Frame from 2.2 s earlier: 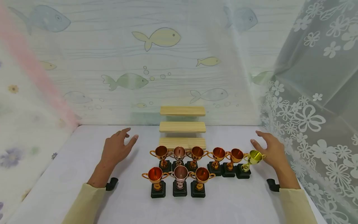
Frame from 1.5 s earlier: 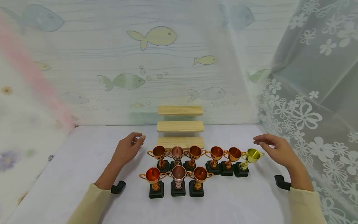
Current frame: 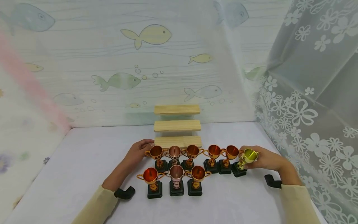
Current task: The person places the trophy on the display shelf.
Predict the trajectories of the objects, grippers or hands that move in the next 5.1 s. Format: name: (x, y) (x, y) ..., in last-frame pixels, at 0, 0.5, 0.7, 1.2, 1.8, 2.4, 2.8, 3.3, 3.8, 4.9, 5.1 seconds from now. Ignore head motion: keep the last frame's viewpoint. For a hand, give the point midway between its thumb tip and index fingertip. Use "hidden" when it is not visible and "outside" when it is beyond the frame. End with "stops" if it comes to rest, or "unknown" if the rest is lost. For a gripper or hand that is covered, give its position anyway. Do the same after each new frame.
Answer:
gold trophy with black base: (245, 162) (246, 161) (246, 161) (253, 155) (258, 146) (255, 132) (236, 109) (206, 95) (188, 90) (167, 94) (165, 97)
right hand: (240, 161) (240, 160) (242, 162) (248, 157) (254, 148) (250, 135) (232, 113) (204, 99) (186, 94) (165, 96) (164, 98)

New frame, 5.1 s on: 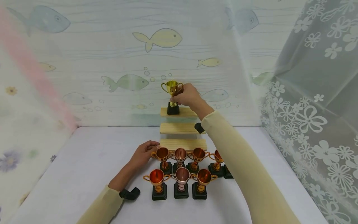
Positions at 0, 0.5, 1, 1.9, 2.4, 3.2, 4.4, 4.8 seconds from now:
right hand: (172, 98) (169, 100) (167, 100) (169, 99) (176, 105) (202, 115) (237, 135) (240, 142)

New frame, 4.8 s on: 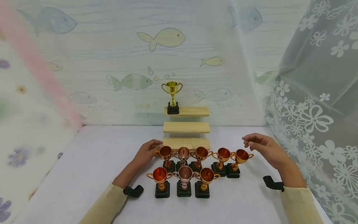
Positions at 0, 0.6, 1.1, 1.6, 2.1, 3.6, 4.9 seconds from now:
bronze trophy with black base: (237, 163) (237, 163) (238, 163) (238, 163) (240, 161) (239, 128) (201, 96)
right hand: (244, 142) (236, 159) (233, 165) (233, 164) (235, 162) (234, 130) (198, 98)

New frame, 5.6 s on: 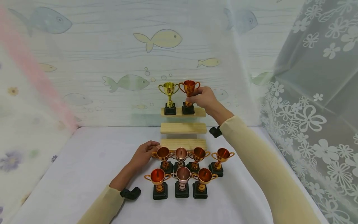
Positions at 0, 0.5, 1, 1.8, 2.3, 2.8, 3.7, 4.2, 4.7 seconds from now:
right hand: (187, 98) (183, 99) (183, 99) (191, 99) (198, 106) (206, 117) (221, 138) (222, 151) (217, 162)

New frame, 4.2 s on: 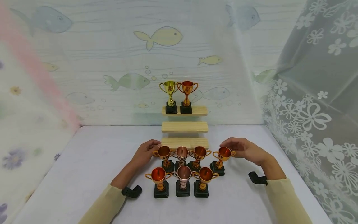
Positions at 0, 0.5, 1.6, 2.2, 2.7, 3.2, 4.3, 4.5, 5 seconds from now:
bronze trophy with black base: (221, 161) (221, 161) (221, 161) (222, 157) (223, 150) (223, 138) (212, 105) (209, 100) (206, 96)
right hand: (224, 151) (219, 162) (216, 161) (218, 158) (221, 152) (219, 140) (209, 107) (207, 103) (204, 99)

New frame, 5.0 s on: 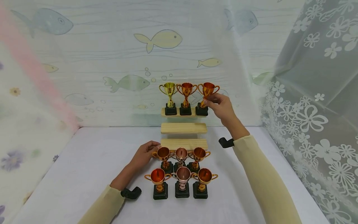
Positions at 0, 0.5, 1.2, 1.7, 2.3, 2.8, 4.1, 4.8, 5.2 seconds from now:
right hand: (203, 100) (201, 100) (200, 101) (205, 105) (210, 116) (209, 125) (199, 159) (194, 162) (194, 162)

